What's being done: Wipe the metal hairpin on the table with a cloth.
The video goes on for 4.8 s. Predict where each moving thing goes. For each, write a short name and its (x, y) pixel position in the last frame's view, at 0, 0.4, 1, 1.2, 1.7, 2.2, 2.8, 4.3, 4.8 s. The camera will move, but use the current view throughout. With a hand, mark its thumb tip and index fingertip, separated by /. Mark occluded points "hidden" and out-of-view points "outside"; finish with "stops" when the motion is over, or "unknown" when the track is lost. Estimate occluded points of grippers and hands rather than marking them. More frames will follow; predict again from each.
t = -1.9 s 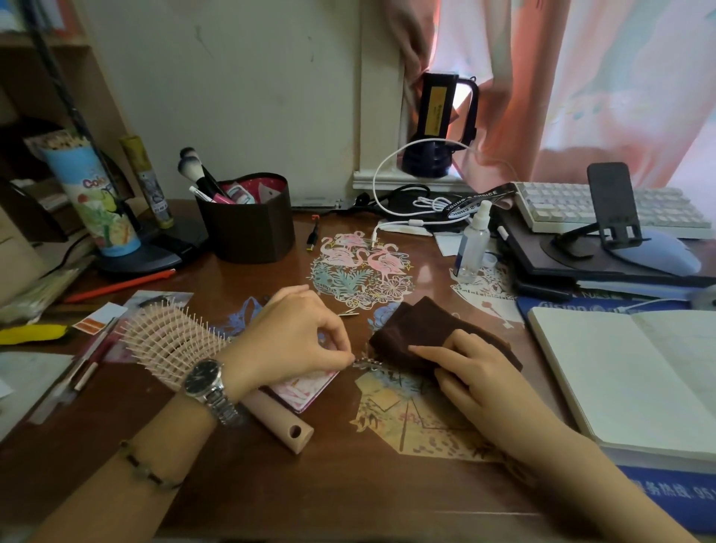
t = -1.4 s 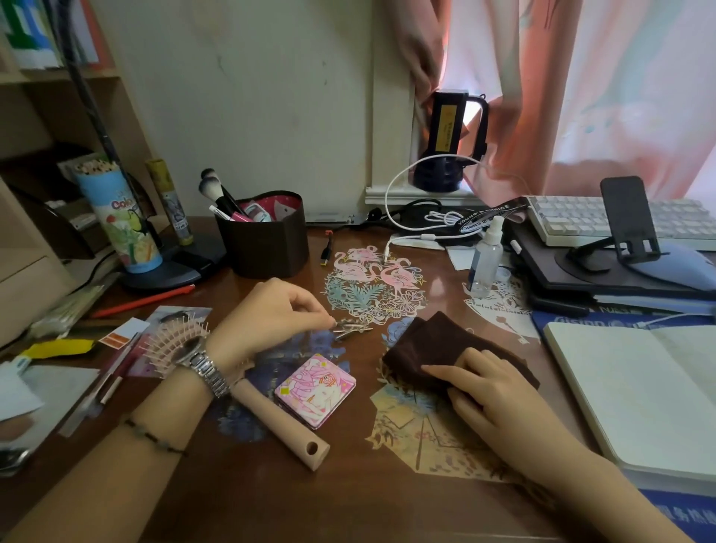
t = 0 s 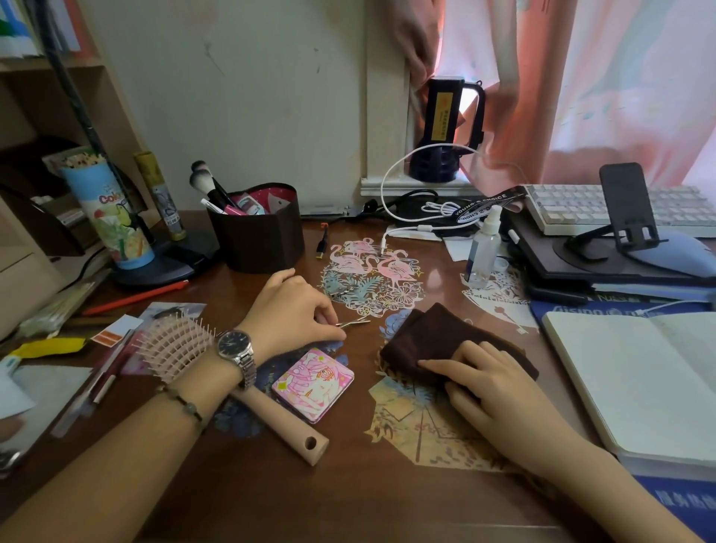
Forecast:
dark brown cloth: (450, 344) (450, 344) (449, 346) (449, 347) (447, 348) (431, 357) (446, 346) (450, 340) (451, 340)
small metal hairpin: (352, 322) (351, 324) (362, 367) (378, 397) (387, 392) (387, 391) (388, 390) (396, 380) (392, 381)
left hand: (352, 325)/(338, 315) (351, 323)/(340, 316) (359, 368)/(344, 358) (382, 397)/(367, 383) (396, 396)/(381, 382) (393, 396)/(373, 388) (391, 395)/(375, 387) (392, 374)/(377, 381) (378, 365)/(387, 367)
right hand: (449, 380)/(420, 361) (448, 379)/(418, 358) (448, 375)/(421, 354) (446, 378)/(418, 355) (444, 389)/(416, 371) (411, 403)/(385, 381) (448, 395)/(420, 368) (455, 369)/(428, 345) (456, 371)/(428, 348)

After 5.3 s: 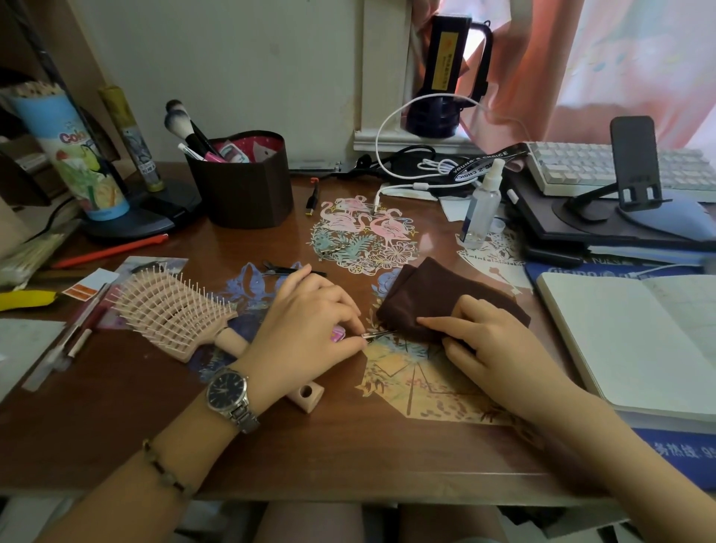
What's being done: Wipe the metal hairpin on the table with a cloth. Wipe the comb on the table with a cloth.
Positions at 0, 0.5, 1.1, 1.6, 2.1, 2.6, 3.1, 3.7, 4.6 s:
dark brown cloth: (444, 299) (431, 307) (441, 298) (448, 297) stops
small metal hairpin: (378, 335) (377, 334) (376, 334) (379, 333) (377, 323) (342, 258) (353, 244) (350, 250) hidden
left hand: (375, 332)/(369, 328) (372, 335)/(366, 332) (371, 333)/(366, 330) (376, 338)/(366, 331) (368, 318)/(368, 314) (337, 251)/(330, 245) (339, 239)/(336, 234) (334, 249)/(335, 235) (279, 269)/(282, 260)
right hand: (445, 336)/(418, 317) (417, 355)/(392, 329) (445, 349)/(414, 315) (444, 333)/(421, 310) stops

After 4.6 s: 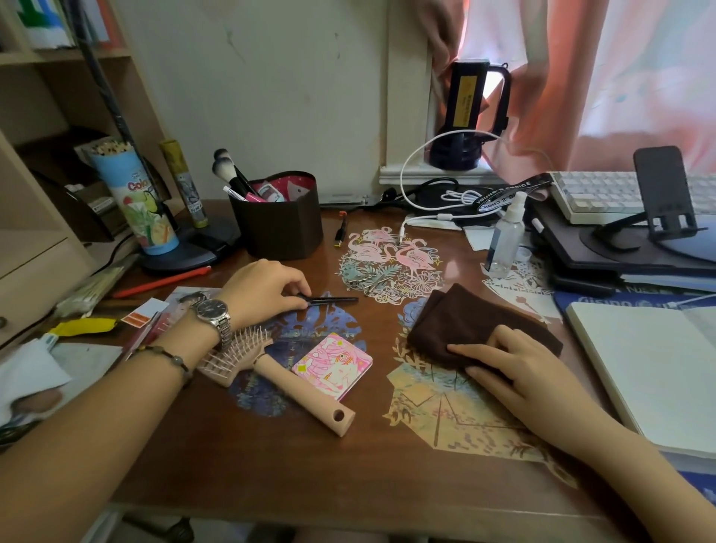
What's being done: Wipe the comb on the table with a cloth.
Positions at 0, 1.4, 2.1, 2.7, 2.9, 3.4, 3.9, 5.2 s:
dark brown cloth: (475, 326) (474, 329) (461, 344) (473, 327) (473, 324) (474, 324) (473, 326) (457, 341)
long black hair clip: (329, 299) (417, 374) (417, 372) (417, 371) (418, 368) (417, 362) (417, 361) hidden
left hand: (309, 299)/(312, 290) (411, 372)/(409, 363) (406, 372)/(402, 359) (407, 372)/(402, 363) (408, 372)/(402, 363) (401, 357)/(409, 347) (412, 354)/(405, 348) (410, 366)/(399, 359)
right hand: (466, 366)/(447, 344) (470, 368)/(442, 345) (441, 394)/(416, 364) (484, 369)/(457, 340) (484, 348)/(458, 329) (483, 348)/(457, 329) (480, 357)/(453, 331) (435, 380)/(412, 356)

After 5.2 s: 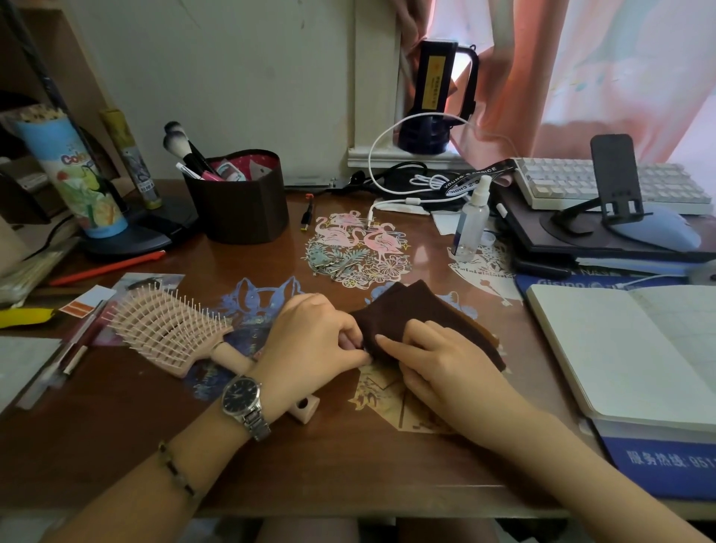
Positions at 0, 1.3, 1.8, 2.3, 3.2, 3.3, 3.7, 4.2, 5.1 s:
dark brown cloth: (423, 324) (444, 312) (446, 310) (446, 308) (446, 309) (445, 309) (446, 311) (446, 312) (438, 305)
long black hair clip: hidden (347, 309) (320, 241) (313, 248) (316, 260) stops
pink square compact mirror: (298, 352) (298, 352) (298, 352) (298, 352) (298, 352) (298, 352) (303, 346) (335, 340) (380, 348)
left hand: (376, 350)/(365, 343) (323, 323)/(321, 312) (307, 250)/(295, 245) (303, 240)/(297, 262) (310, 266)/(283, 272) (324, 308)/(283, 299) (328, 371)/(297, 317) (353, 366)/(335, 308) (389, 382)/(371, 318)
right hand: (401, 363)/(378, 339) (447, 351)/(424, 325) (446, 354)/(421, 328) (447, 357)/(423, 332) (445, 352)/(423, 329) (445, 355)/(423, 330) (448, 354)/(425, 330) (447, 349)/(426, 326) (445, 316)/(421, 297)

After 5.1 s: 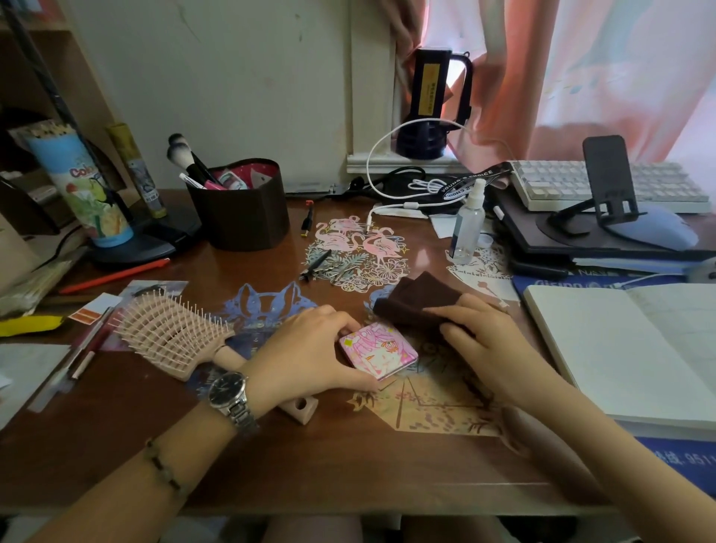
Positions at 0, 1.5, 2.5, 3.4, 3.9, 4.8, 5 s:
dark brown cloth: (434, 307) (416, 322) (429, 301) (427, 301) (428, 301) (401, 318) (393, 319)
pink square compact mirror: (378, 350) (372, 348) (389, 345) (337, 329) (340, 335) (351, 348) (354, 346)
left hand: (386, 383)/(369, 321) (393, 376)/(357, 300) (403, 383)/(374, 304) (314, 307)/(321, 307) (345, 367)/(329, 310) (371, 373)/(348, 285) (366, 366)/(342, 282)
right hand: (441, 318)/(418, 299) (389, 363)/(379, 349) (431, 317)/(411, 300) (429, 318)/(409, 300) (429, 318)/(409, 301) (367, 350)/(362, 343) (353, 348)/(351, 343)

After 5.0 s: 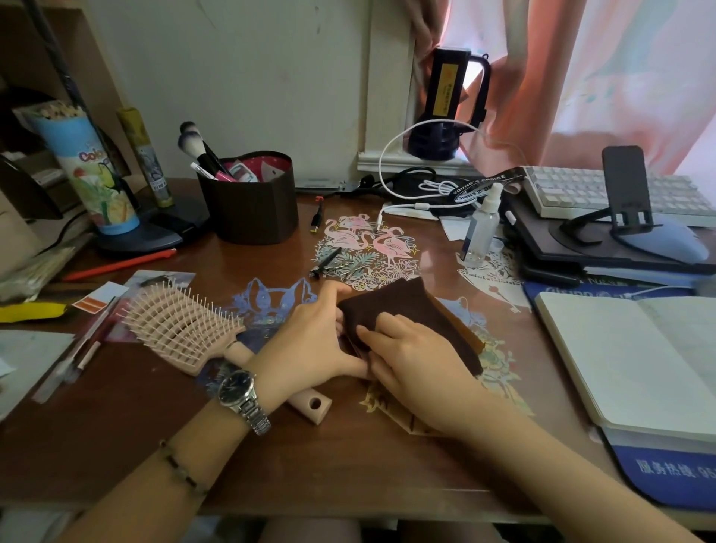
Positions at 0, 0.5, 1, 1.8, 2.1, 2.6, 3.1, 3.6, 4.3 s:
dark brown cloth: (408, 321) (414, 308) (414, 317) (425, 305) (420, 306) (417, 306) (417, 306) (416, 308) (425, 312)
pink square compact mirror: (367, 347) (376, 344) (368, 348) (382, 342) (335, 317) (296, 297) stops
beige hairbrush comb: (214, 339) (214, 339) (214, 339) (214, 339) (214, 339) (214, 339) (214, 339) (214, 339) (296, 358)
left hand: (379, 367)/(356, 281) (388, 372)/(356, 284) (389, 372)/(357, 284) (389, 374)/(359, 303) (342, 346)/(309, 289) (308, 323)/(270, 275) (258, 356)/(270, 301) (214, 401)/(253, 315) (315, 399)/(318, 324)
right hand: (367, 348)/(364, 343) (398, 339)/(381, 323) (380, 350)/(365, 327) (431, 320)/(413, 301) (427, 322)/(408, 301) (420, 325)/(400, 308) (419, 327)/(400, 312) (420, 329)/(401, 315) (437, 316)/(420, 305)

